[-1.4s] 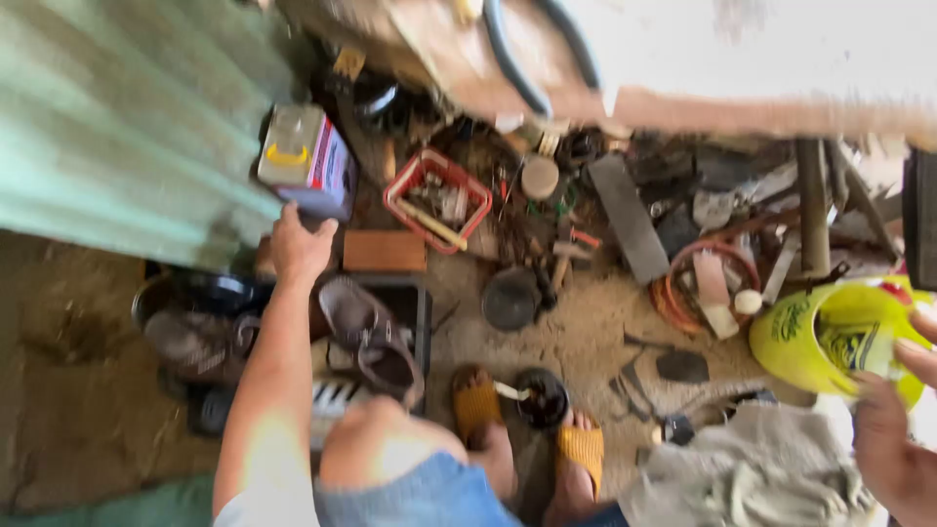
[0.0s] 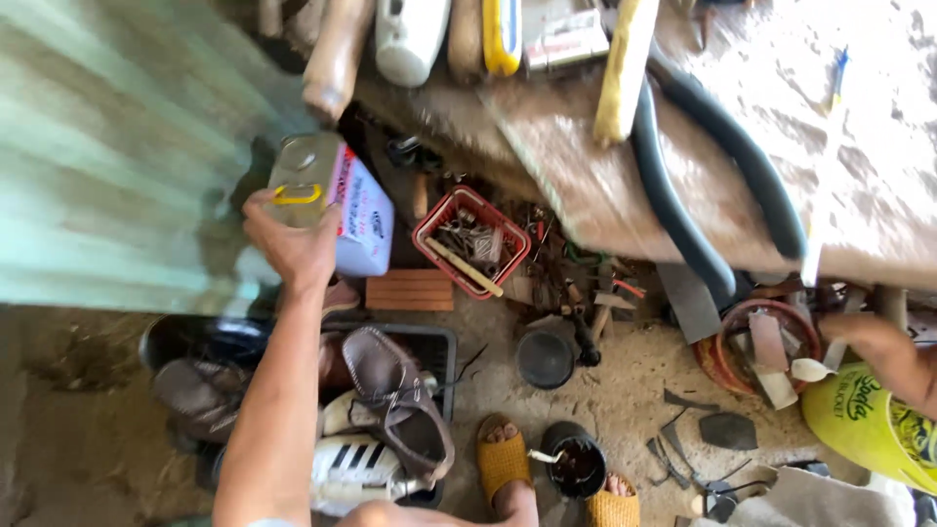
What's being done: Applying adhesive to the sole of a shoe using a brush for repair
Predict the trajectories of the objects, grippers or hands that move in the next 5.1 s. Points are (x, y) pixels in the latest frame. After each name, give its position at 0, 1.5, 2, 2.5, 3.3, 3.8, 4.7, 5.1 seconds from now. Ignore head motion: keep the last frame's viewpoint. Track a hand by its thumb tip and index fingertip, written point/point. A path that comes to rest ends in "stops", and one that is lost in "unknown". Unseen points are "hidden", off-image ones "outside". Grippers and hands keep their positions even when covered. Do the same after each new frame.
metal adhesive can with yellow handle: (329, 202) (567, 476) (637, 496) (586, 482) (586, 465) (579, 454) (551, 442) (547, 450)
black glue cup with brush: (575, 463) (602, 463) (669, 453) stops
round metal screw cap: (300, 155) (596, 395) (662, 438) (606, 462) (602, 447) (596, 405) (566, 405) (580, 410)
left hand: (331, 214)/(271, 194) (553, 484)/(521, 415) outside/(599, 445) (540, 521)/(569, 448) (561, 512)/(563, 414) (584, 483)/(545, 391) (533, 468)/(528, 379) (545, 463)/(532, 373)
right hand: (886, 258)/(908, 226) (577, 484)/(621, 427) (639, 462)/(718, 436) (646, 462)/(711, 445) (628, 460)/(604, 444) (645, 448)/(649, 418) (587, 428)/(581, 393) (576, 437)/(567, 394)

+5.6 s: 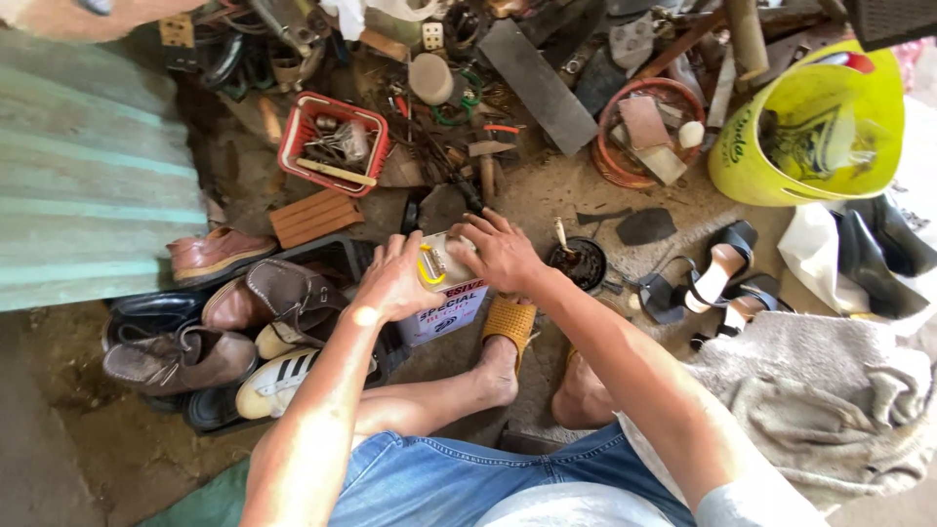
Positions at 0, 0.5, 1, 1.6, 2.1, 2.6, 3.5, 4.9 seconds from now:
metal adhesive can with yellow handle: (444, 290) (441, 284) (459, 279) (454, 260) (452, 281) (451, 289) (458, 288) (452, 300)
round metal screw cap: (460, 244) (446, 235) (478, 236) (468, 209) (475, 231) (468, 262) (483, 257) hidden
left hand: (447, 301)/(418, 237) (439, 292)/(403, 237) (438, 304)/(408, 218) (465, 306)/(382, 238) (458, 316)/(390, 229) (459, 336)/(404, 282) (473, 323)/(432, 260) (462, 336)/(420, 271)
right hand: (452, 247)/(451, 231) (509, 239)/(514, 239) (498, 255)/(502, 239) (501, 229)/(499, 228) (498, 235)/(492, 249) (489, 281)/(494, 260) (468, 269)/(488, 257) (469, 291)/(465, 274)

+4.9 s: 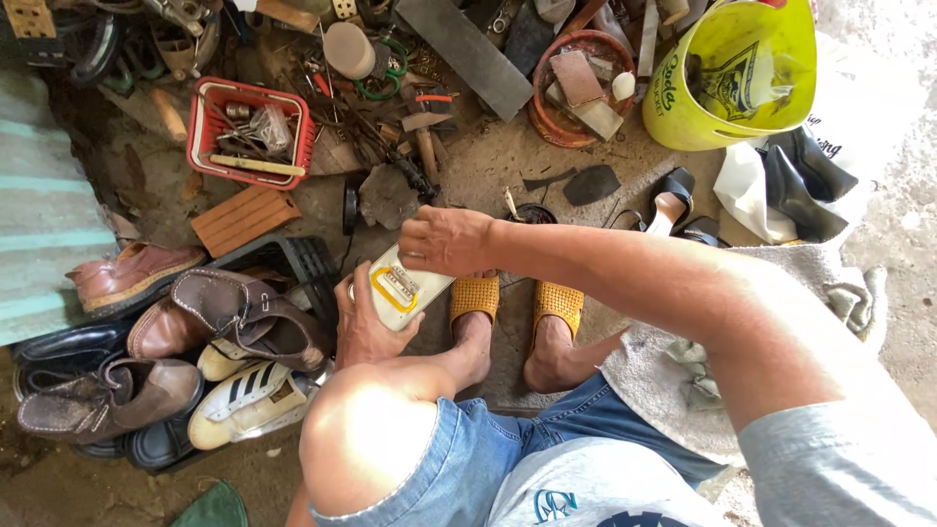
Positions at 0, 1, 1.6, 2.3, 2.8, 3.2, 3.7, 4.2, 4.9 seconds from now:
metal adhesive can with yellow handle: (406, 284) (412, 275) (419, 275) (424, 271) (428, 273) (414, 267) (413, 267) (415, 267) (408, 275)
white plastic inner plug: hidden (421, 247) (438, 247) (440, 246) (447, 251) (482, 199) (560, 86) (451, 150) (392, 241)
left hand: (422, 319)/(367, 259) (420, 318)/(370, 260) (427, 315)/(379, 251) (426, 316)/(383, 249) (428, 315)/(389, 250) (423, 313)/(369, 255) stops
right hand: (422, 271)/(415, 255) (413, 215)/(423, 209) (444, 257)/(436, 248) (439, 253)/(442, 245) (450, 260)/(459, 251) (481, 218)/(493, 206) (571, 80)/(562, 84) (476, 148)/(453, 155) (427, 246)/(396, 244)

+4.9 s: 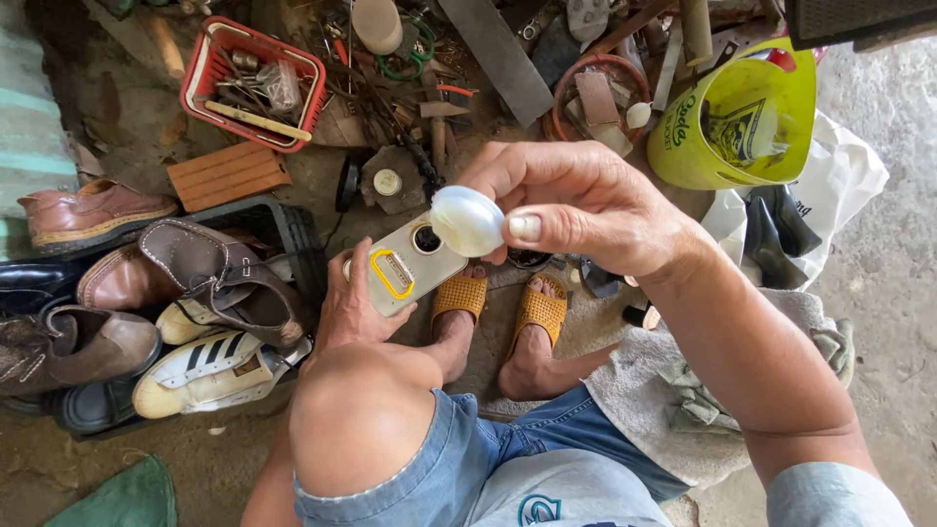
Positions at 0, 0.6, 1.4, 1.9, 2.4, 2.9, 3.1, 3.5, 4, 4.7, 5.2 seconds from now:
metal adhesive can with yellow handle: (407, 263) (408, 263) (405, 264) (407, 261) (398, 268) (403, 264) (402, 266) (399, 269) (403, 266) (431, 257) (468, 250)
black glue cup with brush: (527, 258) (527, 258) (527, 258) (527, 258) (527, 258) (527, 258) (527, 258) (527, 258) (527, 258) (511, 221) (502, 221)
white plastic inner plug: (467, 221) (421, 244) (423, 246) (468, 225) (445, 238) (515, 120) (603, 118) (613, 138) stops
left hand: (411, 312)/(367, 239) (411, 312)/(367, 239) (408, 312)/(366, 238) (409, 310)/(364, 238) (410, 312)/(363, 239) (407, 311)/(359, 244) (408, 313)/(359, 242) (406, 316)/(355, 245) (411, 312)/(347, 243) (430, 298)/(383, 232) (464, 288)/(445, 203)
right hand: (519, 231)/(466, 225) (436, 256)/(425, 249) (446, 261)/(443, 265) (495, 223)/(484, 229) (479, 223)/(455, 228) (541, 124)/(528, 127) (607, 130)/(603, 130) (621, 148)/(617, 148) (558, 239)/(568, 194) (507, 264)/(552, 217) (492, 300)/(487, 271)

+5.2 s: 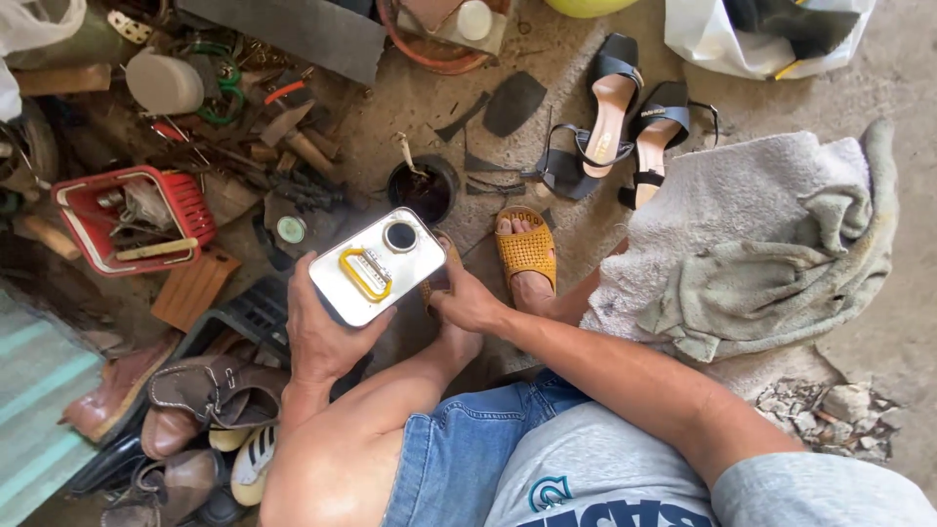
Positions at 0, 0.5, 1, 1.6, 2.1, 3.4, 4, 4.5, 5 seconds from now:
left hand: (390, 311)/(311, 252) (401, 304)/(327, 234) (395, 305)/(315, 231) (387, 318)/(300, 243) (384, 321)/(297, 246) (394, 318)/(311, 258) stops
right hand: (435, 296)/(427, 257) (437, 296)/(435, 275) (427, 300)/(427, 277) (423, 312)/(423, 289) (422, 313)/(422, 289) (428, 305)/(425, 274) (441, 294)/(436, 257) (441, 292)/(453, 227) (392, 323)/(374, 240)

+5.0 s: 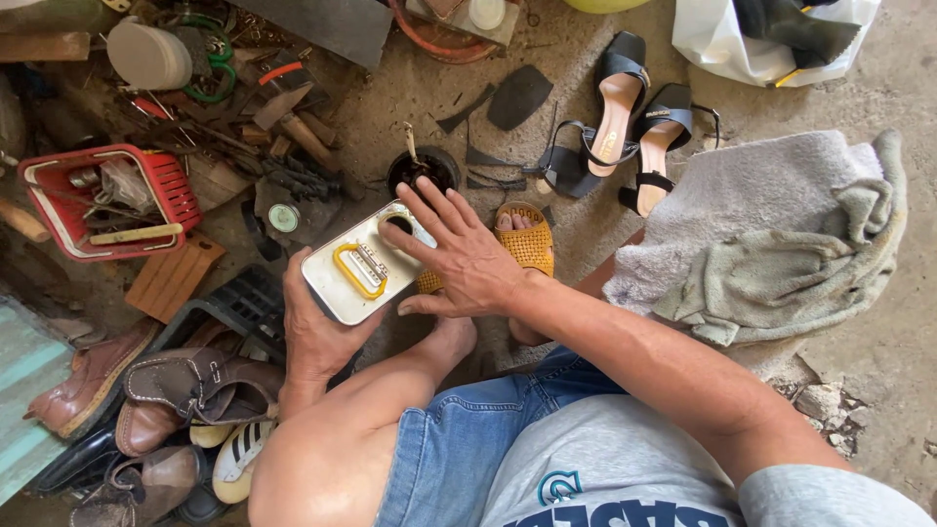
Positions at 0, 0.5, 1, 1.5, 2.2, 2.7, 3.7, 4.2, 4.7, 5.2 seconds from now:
right hand: (396, 314)/(378, 228) (402, 308)/(378, 225) (427, 300)/(410, 215) (476, 252)/(391, 226) (464, 287)/(415, 220) (427, 290)/(401, 235) (438, 290)/(401, 216) (418, 274)/(416, 236) (402, 286)/(398, 244) (418, 283)/(418, 255)

